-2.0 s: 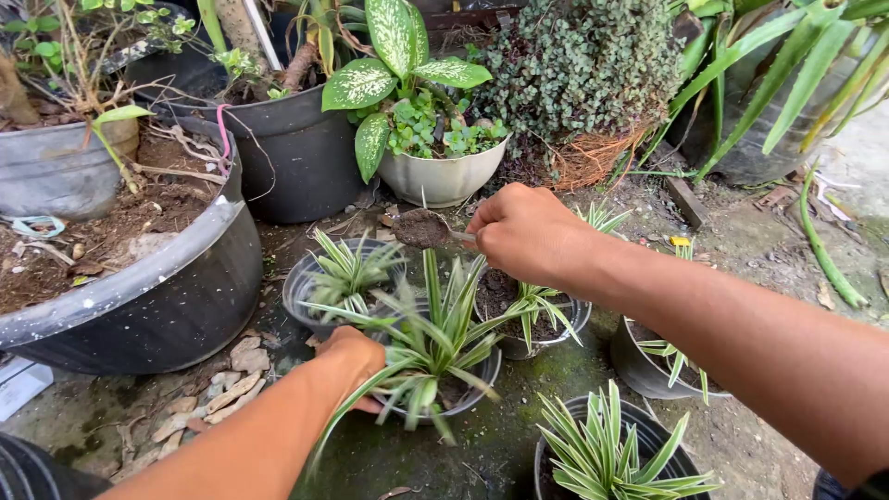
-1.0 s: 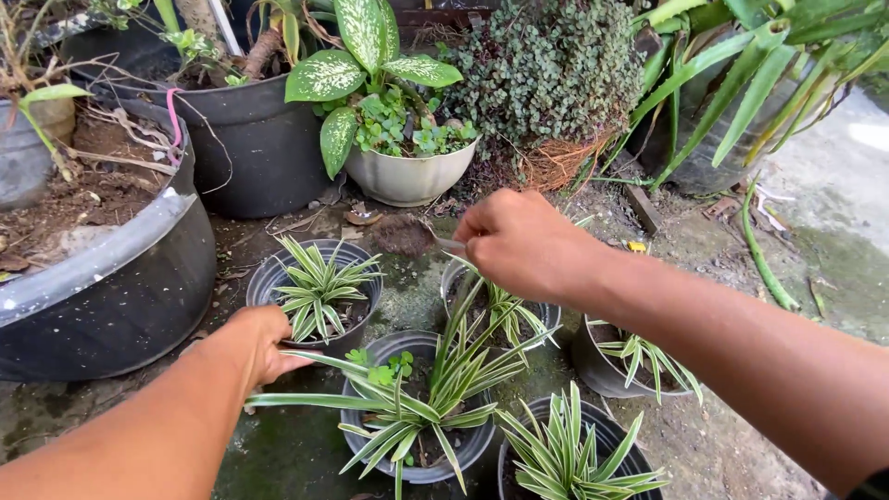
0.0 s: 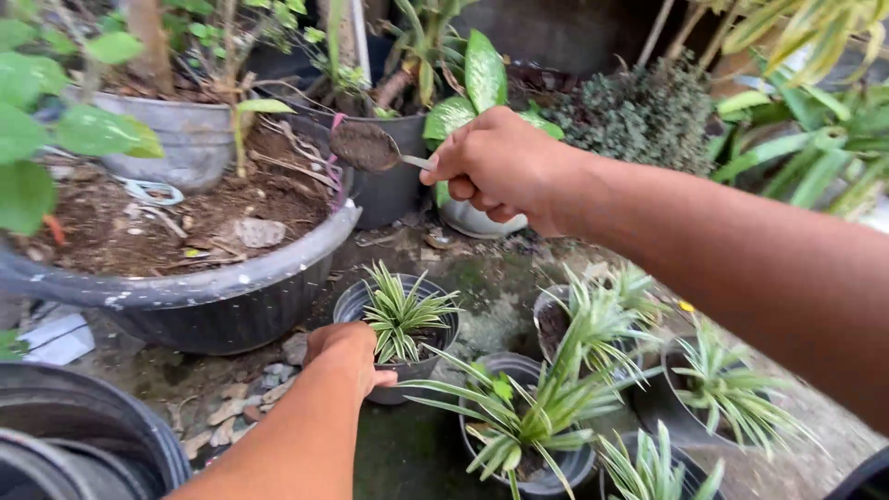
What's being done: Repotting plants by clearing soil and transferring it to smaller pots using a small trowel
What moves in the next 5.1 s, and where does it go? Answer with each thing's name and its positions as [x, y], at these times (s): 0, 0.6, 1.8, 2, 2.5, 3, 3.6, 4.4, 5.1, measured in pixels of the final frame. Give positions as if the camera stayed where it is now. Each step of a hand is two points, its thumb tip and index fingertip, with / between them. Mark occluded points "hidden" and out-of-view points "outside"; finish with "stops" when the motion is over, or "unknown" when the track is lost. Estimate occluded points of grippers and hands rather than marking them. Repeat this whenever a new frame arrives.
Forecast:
small metal spoon-like trowel: [368, 146] [271, 190] [293, 201] [267, 241] [295, 209] [314, 155] [317, 184] [312, 184] [309, 203]
gray pot with compact spider plant: [396, 326] [403, 357] stops
left hand: [361, 335]/[362, 351] [254, 314]/[226, 337] [184, 256]/[57, 296] [180, 252]/[46, 294] [191, 250]/[91, 278] [205, 251]/[147, 219] [227, 255]/[179, 242] [233, 262]/[181, 253] [237, 261]/[186, 258]
right hand: [431, 172]/[438, 181] [332, 189]/[322, 198] [332, 202]/[339, 193] [324, 237]/[330, 237] [345, 183]/[325, 196] [360, 164]/[341, 162] [364, 197]/[365, 196] [351, 186]/[356, 190] [346, 183]/[330, 193]

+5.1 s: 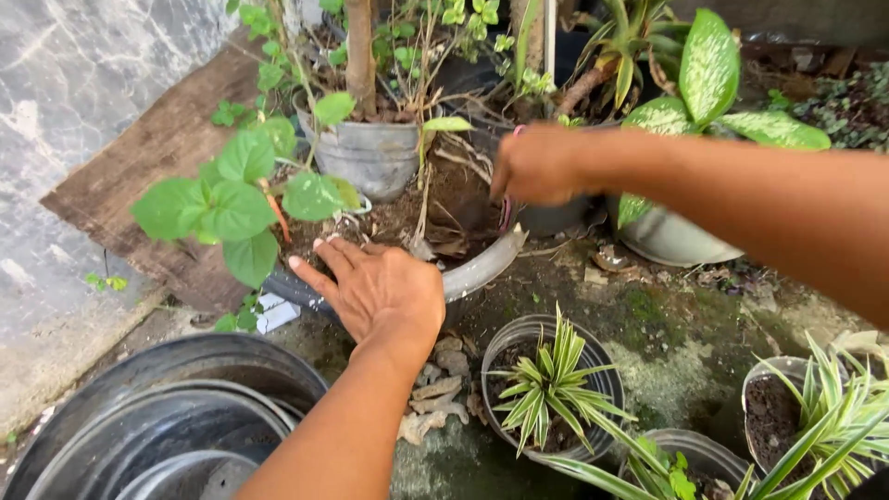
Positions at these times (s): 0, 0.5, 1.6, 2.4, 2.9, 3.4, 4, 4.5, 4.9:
small metal spoon-like trowel: [474, 212] [475, 148] [479, 201] [523, 119] [481, 173] [463, 185] [457, 225] [482, 215] [470, 220]
right hand: [516, 194]/[495, 202] [522, 161]/[516, 168] [518, 210]/[523, 201] [531, 170]/[544, 177] [517, 191]/[524, 186] [501, 198]/[500, 193] [510, 218]/[492, 211] [520, 208]/[522, 212] [508, 238]/[515, 235]

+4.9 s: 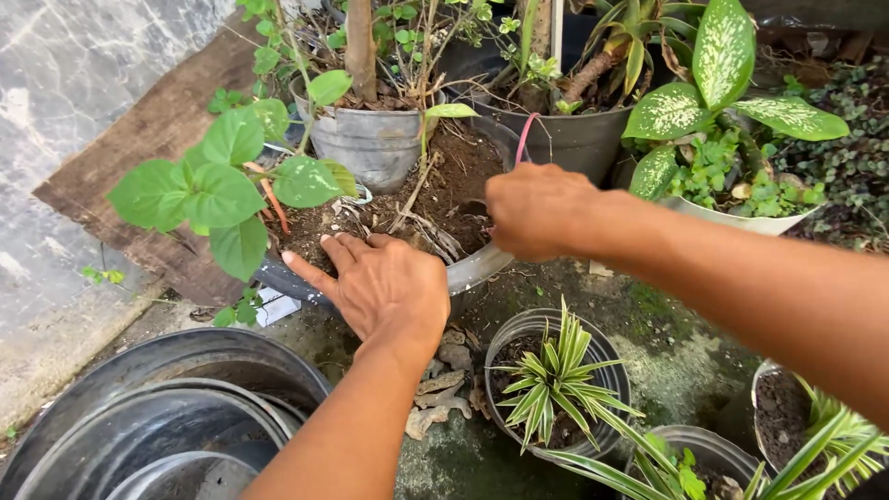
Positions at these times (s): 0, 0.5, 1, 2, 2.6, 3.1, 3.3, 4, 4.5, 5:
small metal spoon-like trowel: [472, 211] [484, 212] [471, 211] [475, 172] [463, 172] [468, 188] [482, 131] [474, 167] [488, 153] [503, 176]
left hand: [397, 252]/[360, 239] [403, 257]/[367, 251] [398, 256]/[363, 246] [400, 254]/[367, 249] stops
right hand: [512, 228]/[519, 225] [526, 210]/[507, 209] [513, 191]/[498, 194] [529, 145]/[503, 159] [512, 145]/[490, 149] [515, 182]/[502, 191] [517, 139]/[514, 148] [506, 180]/[518, 179] [516, 172]/[529, 169] [528, 173]/[542, 180]

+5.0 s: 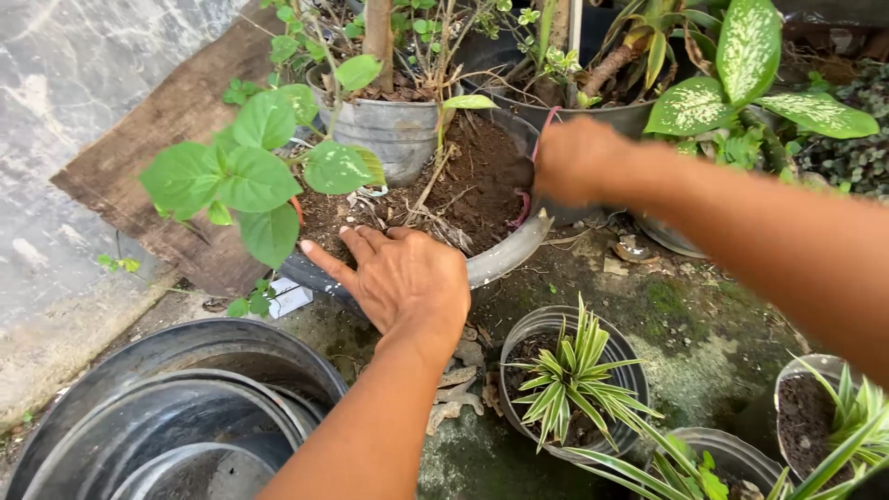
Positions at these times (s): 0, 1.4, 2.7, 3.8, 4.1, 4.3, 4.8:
small metal spoon-like trowel: [520, 172] [463, 237] [449, 211] [433, 205] [434, 192] [435, 206] [433, 207]
left hand: [415, 247]/[384, 242] [420, 221]/[398, 216] [437, 209]/[397, 187] [415, 187]/[414, 190] [430, 183]/[423, 178] [425, 179]/[426, 192] [394, 161]/[403, 181]
right hand: [545, 170]/[558, 177] [529, 267]/[504, 248] [496, 244]/[469, 241] [512, 241]/[496, 260] [501, 244]/[486, 262] [491, 263]/[478, 283] [496, 263]/[486, 278]

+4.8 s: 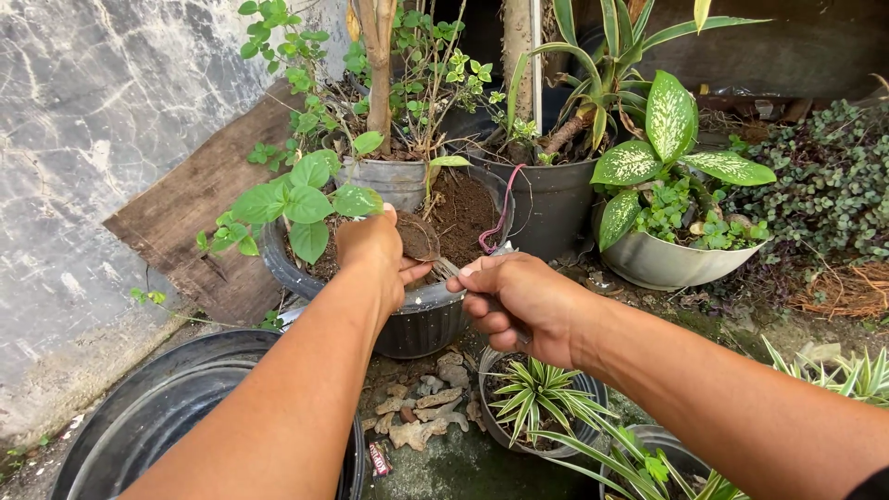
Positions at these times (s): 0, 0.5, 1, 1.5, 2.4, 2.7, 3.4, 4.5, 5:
small metal spoon-like trowel: [417, 237] [419, 219] [417, 233] [427, 233] [427, 225] [429, 222] [428, 226] [428, 222] [435, 220]
left hand: [388, 205]/[395, 222] [396, 198]/[421, 205] [401, 209]/[411, 209] [406, 205]/[430, 226] [419, 215]/[430, 217] [414, 214]/[427, 216] [419, 215]/[425, 218] [420, 217]/[404, 221] [396, 216]/[391, 223]
right hand: [465, 279]/[458, 291] [476, 257]/[468, 265] [462, 269]/[458, 280] [469, 264]/[468, 272] [473, 264]/[463, 270] [475, 259]/[465, 267] [473, 260]/[465, 267] [464, 264]/[458, 274] [476, 262]/[469, 273]

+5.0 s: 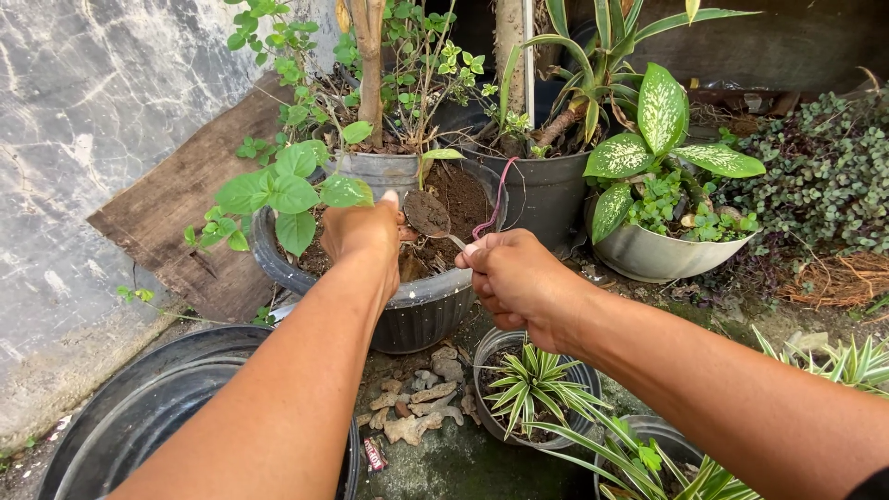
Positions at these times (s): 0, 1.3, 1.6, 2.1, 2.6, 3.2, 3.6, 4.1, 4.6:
small metal spoon-like trowel: [426, 214] [422, 228] [421, 217] [420, 214] [421, 213] [411, 208] [427, 238] [426, 241] [421, 222]
left hand: [388, 210]/[382, 218] [432, 244]/[403, 190] [431, 227]/[400, 190] [423, 226]/[397, 196] [402, 198]/[383, 180] [423, 215]/[389, 212] [412, 225]/[390, 218] [405, 224]/[391, 226] [391, 213]/[374, 209]
right hand: [469, 255]/[461, 267] [456, 267]/[451, 280] [450, 257]/[449, 277] [450, 258]/[447, 279] [458, 254]/[448, 270] [448, 254]/[436, 273] [440, 255]/[436, 277] [437, 252]/[438, 279] [451, 257]/[446, 276]

